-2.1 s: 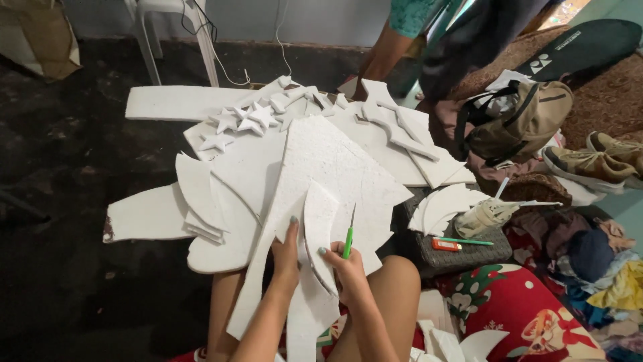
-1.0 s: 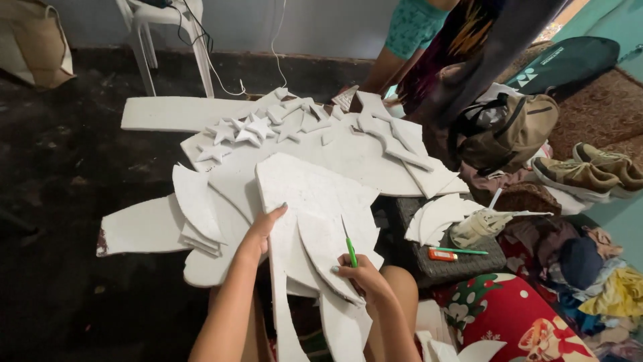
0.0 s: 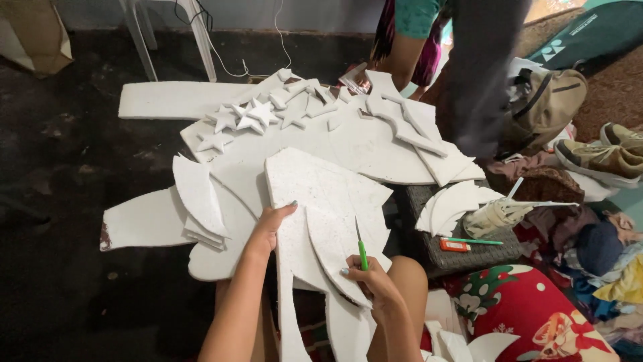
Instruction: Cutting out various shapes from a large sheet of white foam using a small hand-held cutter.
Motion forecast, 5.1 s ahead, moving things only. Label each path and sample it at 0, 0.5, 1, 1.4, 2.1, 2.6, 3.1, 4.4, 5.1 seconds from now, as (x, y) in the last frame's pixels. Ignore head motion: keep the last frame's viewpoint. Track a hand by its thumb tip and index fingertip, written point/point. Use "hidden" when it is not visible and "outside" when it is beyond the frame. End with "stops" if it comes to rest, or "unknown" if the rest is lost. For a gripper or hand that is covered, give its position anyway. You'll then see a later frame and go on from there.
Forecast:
green hand-held cutter: (362, 251) (368, 256) (354, 241) (349, 242) (410, 279) (402, 280) (402, 280) (329, 246) (367, 239)
large white foam sheet with cut-outs: (321, 229) (324, 229) (322, 229) (321, 228) (327, 231) (329, 230) (315, 237) (306, 239) (307, 239)
curved white foam cut-out piece: (333, 249) (339, 251) (326, 227) (216, 196) (201, 201) stops
left hand: (293, 207)/(293, 208) (297, 202)/(293, 210) (278, 216)/(274, 200) (214, 201)/(197, 185) (291, 245)/(280, 220) (303, 227)/(295, 199) (285, 225)/(285, 196) (309, 213)/(303, 195) (310, 214)/(303, 195)
right hand: (345, 274)/(352, 273) (351, 274)/(353, 270) (334, 254)/(336, 254) (330, 248)/(325, 249) (393, 283)/(392, 274) (384, 288)/(382, 279) (405, 289)/(393, 276) (334, 268)/(331, 244) (372, 244)/(366, 267)

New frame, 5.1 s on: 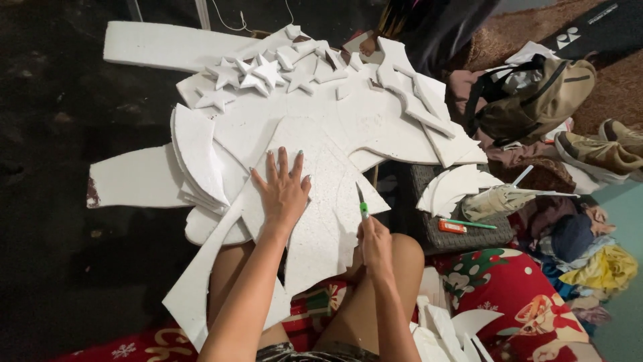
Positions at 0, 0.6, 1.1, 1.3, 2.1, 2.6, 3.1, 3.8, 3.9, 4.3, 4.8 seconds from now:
green hand-held cutter: (364, 208) (326, 205) (324, 201) (322, 197) (322, 200) (324, 206) (326, 211) (325, 213) (326, 214) (327, 216) (327, 219)
left hand: (307, 177)/(301, 157) (309, 177)/(303, 158) (309, 177)/(304, 157) (309, 177)/(304, 157) (310, 176)/(305, 157) (310, 177)/(304, 156) (312, 177)/(305, 157) (318, 185)/(304, 157) stops
right hand: (368, 214)/(360, 236) (329, 223)/(331, 205) (327, 220)/(329, 204) (324, 215)/(325, 201) (326, 215)/(326, 203) (329, 224)/(331, 211) (329, 229)/(332, 215) (333, 231)/(331, 217) (334, 231)/(333, 217) (337, 232)/(333, 220) (336, 235)/(332, 223)

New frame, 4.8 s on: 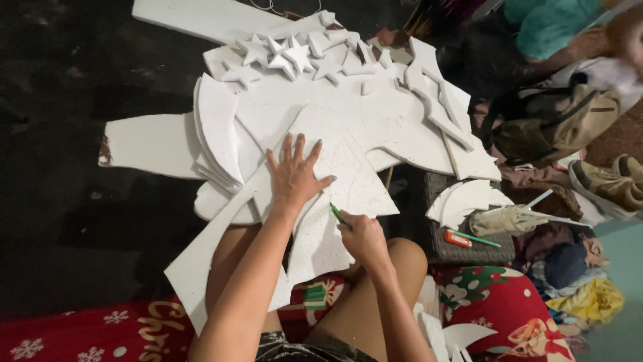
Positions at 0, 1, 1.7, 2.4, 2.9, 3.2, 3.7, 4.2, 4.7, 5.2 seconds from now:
green hand-held cutter: (336, 212) (335, 217) (335, 220) (337, 223) (341, 224) (344, 229) stops
right hand: (343, 229)/(340, 217) (340, 234)/(340, 221) (342, 237)/(340, 223) (344, 240)/(343, 229) (346, 238)/(346, 231) (350, 243)/(350, 236) (349, 243)/(350, 236) (351, 246)/(349, 240) stops

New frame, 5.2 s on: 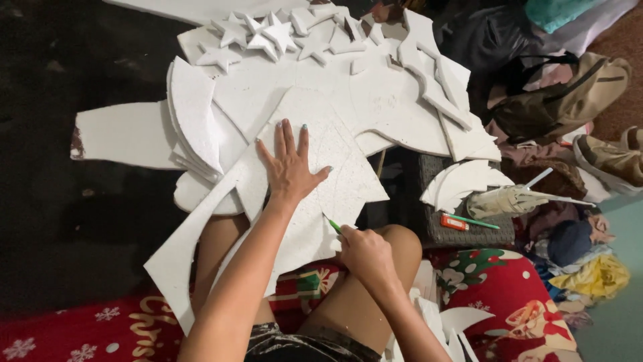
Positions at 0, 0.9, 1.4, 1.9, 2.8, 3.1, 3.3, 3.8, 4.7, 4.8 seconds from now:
green hand-held cutter: (335, 225) (337, 235) (344, 241) (346, 241) (346, 242) (343, 239) stops
right hand: (344, 239)/(343, 235) (348, 248)/(350, 249) (355, 256)/(354, 251) (358, 256)/(359, 255) (358, 259)/(360, 260) (357, 257)/(358, 255) (337, 246)/(350, 250) (339, 239)/(355, 250) (350, 252)/(358, 256) (347, 251)/(355, 255)

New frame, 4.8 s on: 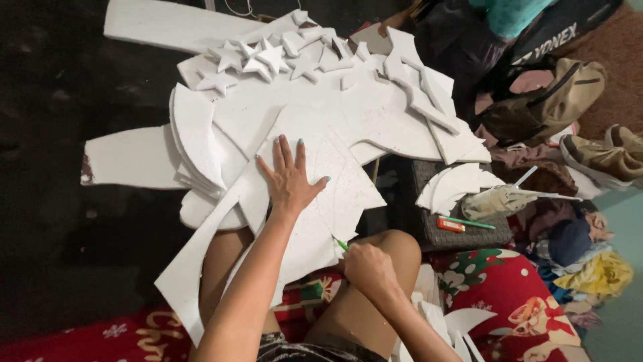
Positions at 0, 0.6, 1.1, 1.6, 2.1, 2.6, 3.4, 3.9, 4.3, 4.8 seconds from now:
green hand-held cutter: (342, 244) (359, 226) (343, 207) (343, 210) (345, 209) (342, 210) (342, 222) (341, 223) (343, 229) (343, 237)
left hand: (326, 179)/(299, 144) (324, 176)/(297, 144) (324, 177)/(314, 149) stops
right hand: (349, 258)/(357, 262) (365, 241)/(371, 247) (345, 223)/(345, 214) (344, 224)/(346, 218) (347, 222)/(346, 219) (342, 222)/(345, 217) (344, 233)/(346, 228) (344, 236)/(346, 230) (343, 242)/(346, 235) (343, 248)/(345, 242)

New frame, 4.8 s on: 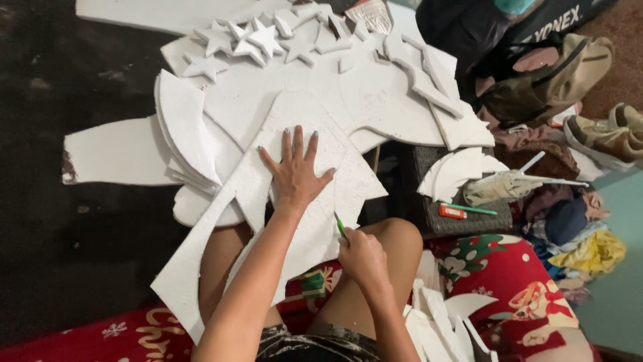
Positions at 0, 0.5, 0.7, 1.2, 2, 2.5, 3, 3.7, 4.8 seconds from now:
green hand-held cutter: (342, 228) (339, 229) (342, 235) (340, 238) (339, 236) (365, 225) (353, 172) (351, 161) (350, 166)
right hand: (341, 240)/(343, 232) (339, 241)/(341, 236) (343, 251)/(345, 243) (339, 253)/(342, 249) (342, 250)/(344, 250) (369, 245)/(365, 232) (351, 185)/(355, 176) (358, 174)/(355, 171) (359, 180)/(354, 180)

